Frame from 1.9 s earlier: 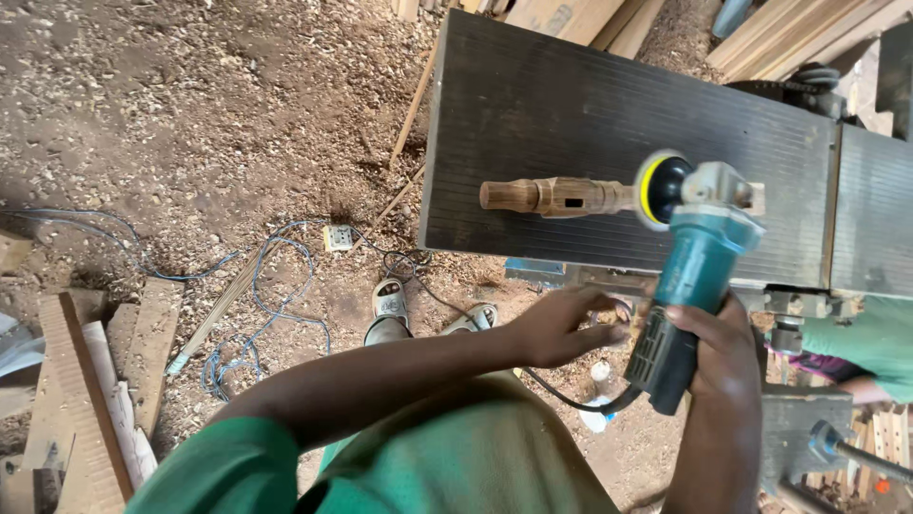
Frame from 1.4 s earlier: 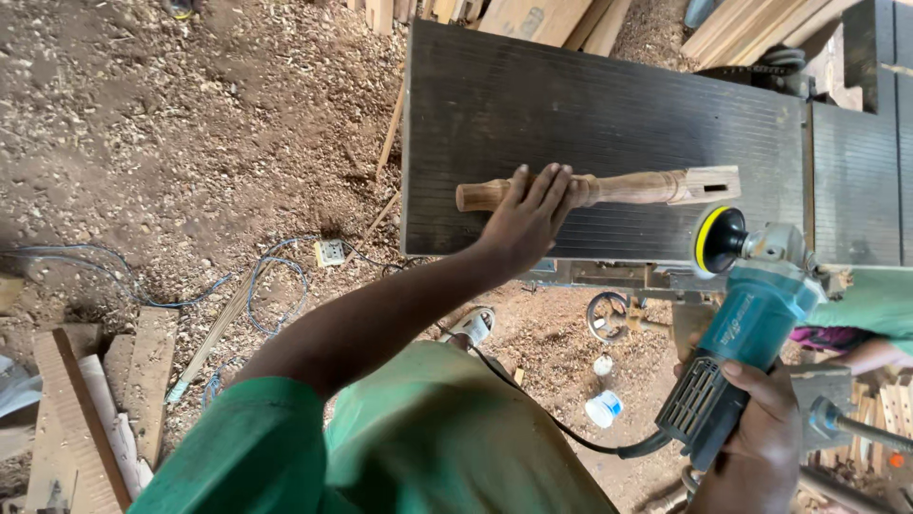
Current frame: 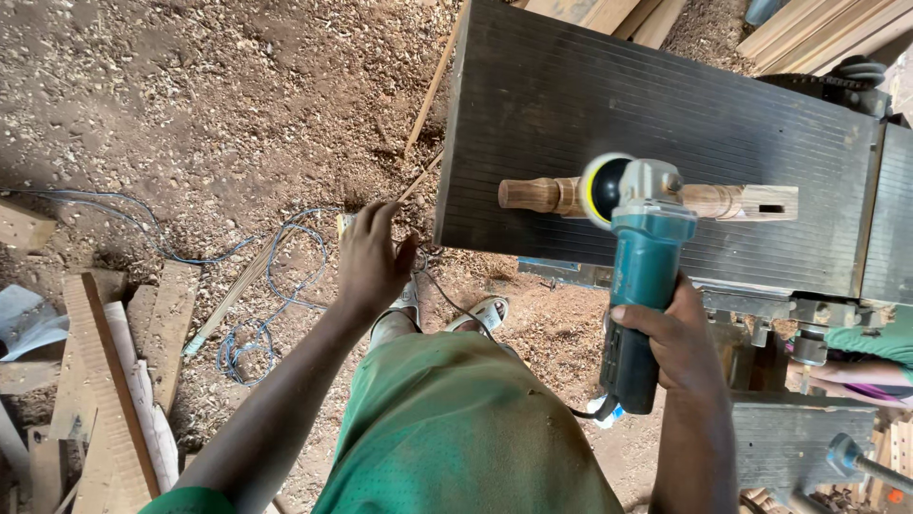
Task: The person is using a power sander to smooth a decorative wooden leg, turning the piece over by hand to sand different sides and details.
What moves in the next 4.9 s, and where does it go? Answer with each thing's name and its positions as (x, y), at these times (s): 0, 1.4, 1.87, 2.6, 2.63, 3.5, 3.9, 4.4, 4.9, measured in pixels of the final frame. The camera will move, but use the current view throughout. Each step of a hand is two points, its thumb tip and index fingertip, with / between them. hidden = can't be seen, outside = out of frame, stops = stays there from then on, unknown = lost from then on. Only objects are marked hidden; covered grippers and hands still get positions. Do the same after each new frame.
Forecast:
teal power sander: (645, 268) (659, 289) (652, 277) (658, 267) (651, 268) (765, 358) (760, 355) (742, 332) (656, 293)
turned wooden leg: (645, 200) (645, 200) (645, 200) (645, 200) (645, 200) (653, 198) (665, 202) (658, 210) (654, 204)
left hand: (414, 236)/(394, 202) (390, 203)/(372, 176) (415, 206)/(402, 178) (427, 200)/(416, 171) (433, 199)/(422, 169) (601, 247)/(620, 181) (537, 217)/(540, 166) (542, 216)/(524, 199) (673, 329)/(650, 292)
right hand: (618, 313)/(637, 267) (641, 332)/(656, 285) (632, 316)/(645, 275) (630, 306)/(648, 261) (629, 306)/(649, 261) (743, 392)/(738, 347) (741, 386)/(732, 346) (723, 372)/(720, 324) (641, 342)/(656, 286)

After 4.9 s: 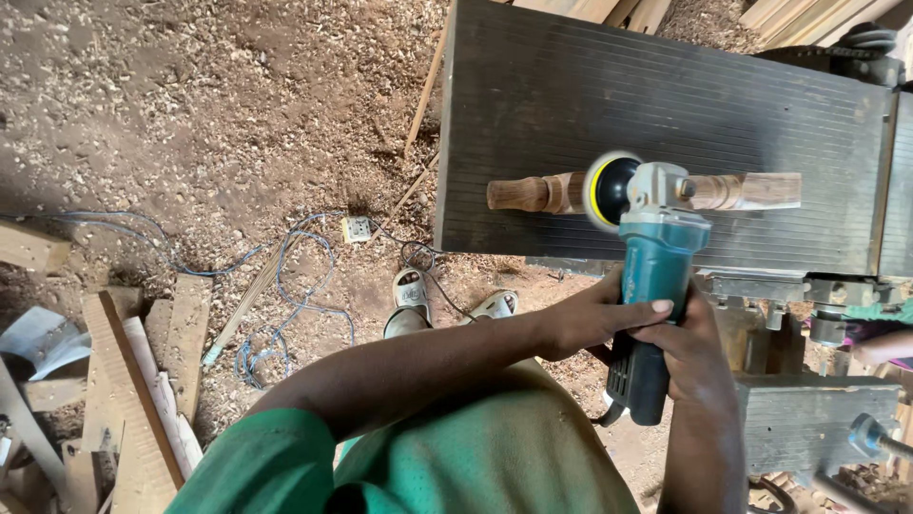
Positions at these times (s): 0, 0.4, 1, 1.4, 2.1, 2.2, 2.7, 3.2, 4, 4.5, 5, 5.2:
teal power sander: (653, 274) (638, 274) (624, 270) (642, 256) (626, 256) (647, 248) (619, 261) (647, 246) (615, 251) (657, 240) (746, 304) (764, 329)
left hand: (667, 308)/(648, 274) (658, 298)/(639, 270) (648, 297)/(638, 258) (648, 293)/(638, 265) (641, 290)/(629, 258) (647, 280)/(636, 256) (641, 285)/(635, 248) (642, 277)/(630, 263) (638, 272)/(629, 243) (664, 264)/(645, 250) (579, 220)/(600, 178) (586, 206)/(611, 163)
right hand: (640, 324)/(654, 268) (631, 326)/(644, 271) (624, 325)/(631, 263) (626, 315)/(638, 261) (620, 319)/(632, 263) (627, 302)/(635, 253) (619, 307)/(629, 253) (624, 293)/(637, 251) (614, 295)/(626, 244) (643, 286)/(654, 247) (719, 345)/(711, 305) (743, 360)/(737, 322)

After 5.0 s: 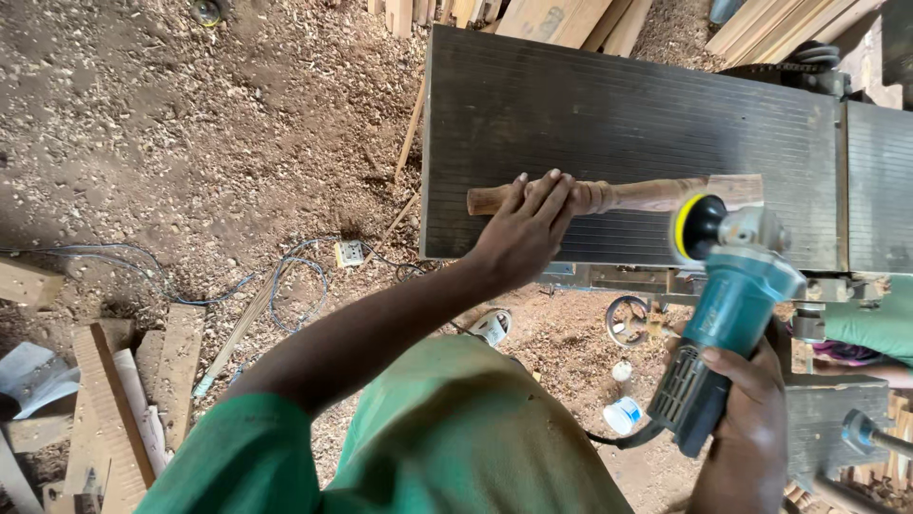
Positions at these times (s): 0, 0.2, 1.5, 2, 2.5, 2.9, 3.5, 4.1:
teal power sander: (729, 314) (750, 339) (632, 287) (607, 280) (617, 268) (600, 277) (607, 272) (667, 248)
left hand: (565, 240)/(581, 200) (571, 227)/(592, 186) (609, 334)/(593, 287) (626, 305)/(613, 280) (625, 297)/(617, 277) (626, 301)/(620, 264) (628, 297)/(611, 263) (671, 277)/(654, 256)
right hand: (706, 356)/(697, 317) (731, 370)/(724, 333) (616, 336)/(625, 288) (612, 328)/(623, 277) (616, 314)/(623, 276) (606, 327)/(613, 270) (608, 319)/(612, 263) (651, 290)/(659, 250)

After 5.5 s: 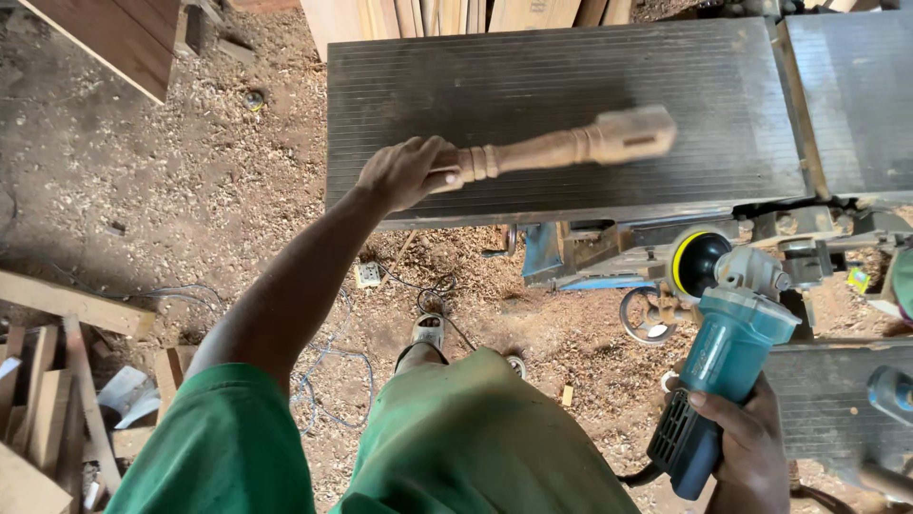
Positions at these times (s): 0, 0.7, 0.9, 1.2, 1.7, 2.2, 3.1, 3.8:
teal power sander: (725, 357) (569, 274) (538, 265) (542, 260) (552, 260) (519, 267) (719, 252) (706, 257)
turned wooden leg: (535, 153) (523, 185) (506, 197) (498, 200) (494, 198) (518, 191) (542, 199) (538, 199)
left hand: (456, 177)/(446, 150) (434, 204)/(435, 189) (432, 226)/(420, 174) (424, 228)/(412, 169) (420, 230)/(411, 172) (421, 229)/(403, 172) (432, 231)/(421, 194) (431, 228)/(423, 192)
right hand: (699, 395)/(702, 356) (546, 318)/(569, 275) (520, 309)/(539, 271) (513, 306)/(540, 265) (524, 303)/(557, 264) (505, 308)/(535, 257) (698, 285)/(712, 256) (695, 284)/(709, 253)

